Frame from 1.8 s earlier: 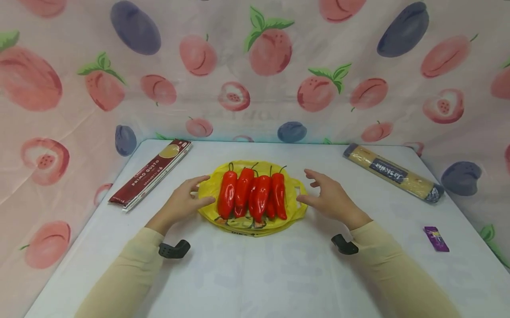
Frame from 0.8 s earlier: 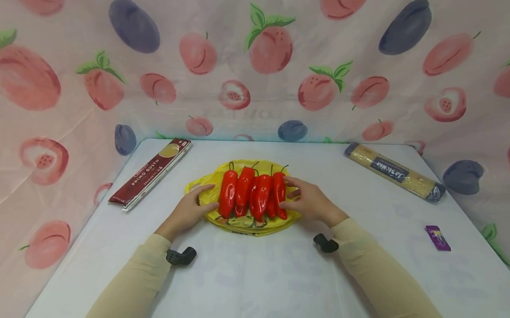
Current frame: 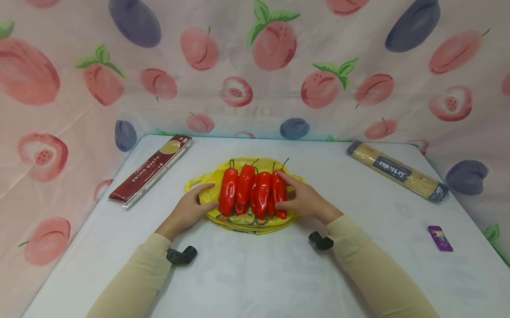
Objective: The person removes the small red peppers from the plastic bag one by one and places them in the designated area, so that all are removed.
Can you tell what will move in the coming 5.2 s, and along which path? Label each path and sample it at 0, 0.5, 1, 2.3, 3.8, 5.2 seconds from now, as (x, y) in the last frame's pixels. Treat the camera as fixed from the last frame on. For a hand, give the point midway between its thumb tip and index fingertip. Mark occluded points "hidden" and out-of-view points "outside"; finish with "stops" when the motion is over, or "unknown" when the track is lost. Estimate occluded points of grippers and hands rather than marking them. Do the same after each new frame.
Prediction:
small red pepper: (280, 192) (280, 193) (284, 190) (346, 188) (381, 198) (393, 199)
right hand: (276, 188) (275, 189) (279, 185) (343, 184) (382, 193) (400, 183)

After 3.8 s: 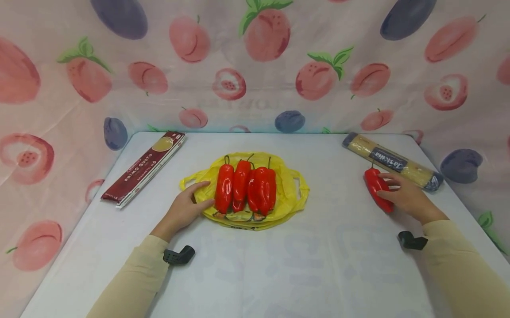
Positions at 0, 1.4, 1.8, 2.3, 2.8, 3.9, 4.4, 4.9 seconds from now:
small red pepper: (378, 189) (390, 187) stops
right hand: (379, 184) (396, 174) (369, 167) (322, 169) (291, 177) (261, 185) stops

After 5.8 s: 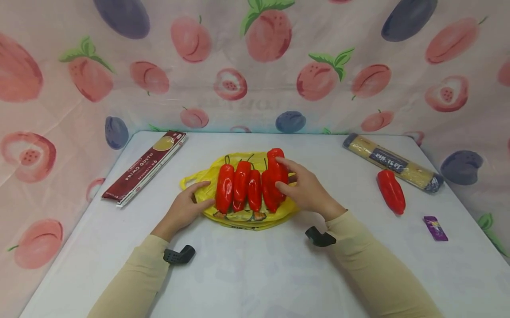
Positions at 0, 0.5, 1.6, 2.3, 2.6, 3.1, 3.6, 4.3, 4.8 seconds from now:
small red pepper: (277, 175) (306, 175) (359, 187) (369, 190) (371, 191) (368, 193) (367, 192) (367, 192) (373, 192)
right hand: (277, 172) (305, 172) (357, 184) (372, 188) (375, 189) (372, 190) (372, 188) (367, 185) (373, 186)

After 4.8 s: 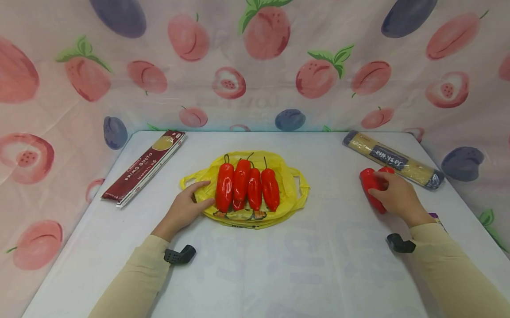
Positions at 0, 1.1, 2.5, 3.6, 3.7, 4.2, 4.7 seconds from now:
small red pepper: (241, 180) (241, 180) (241, 181) (241, 184) (243, 182) (261, 178) (295, 170)
right hand: (373, 183) (313, 168) (243, 174) (244, 170) (245, 169) (262, 162) (299, 154)

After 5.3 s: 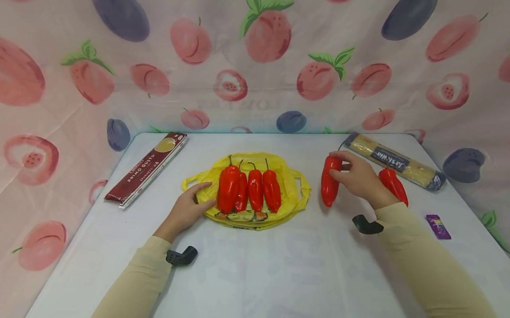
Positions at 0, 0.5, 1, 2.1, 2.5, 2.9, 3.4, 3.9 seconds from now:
small red pepper: (331, 180) (344, 189) (350, 192) (353, 193) (350, 192) (351, 192) (354, 192) (357, 193)
right hand: (330, 163) (342, 171) (348, 174) (351, 177) (351, 177) (352, 177) stops

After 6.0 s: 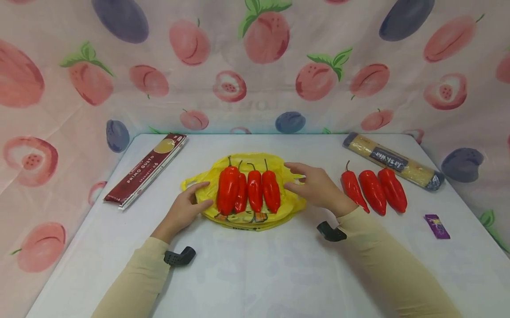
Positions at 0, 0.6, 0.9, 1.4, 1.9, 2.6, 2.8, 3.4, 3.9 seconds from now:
small red pepper: (229, 188) (229, 188) (229, 188) (228, 189) (228, 189) (233, 184) (237, 180) (257, 173) (289, 172)
right hand: (286, 176) (249, 183) (237, 186) (230, 183) (225, 183) (231, 177) (234, 174) (257, 169) (289, 171)

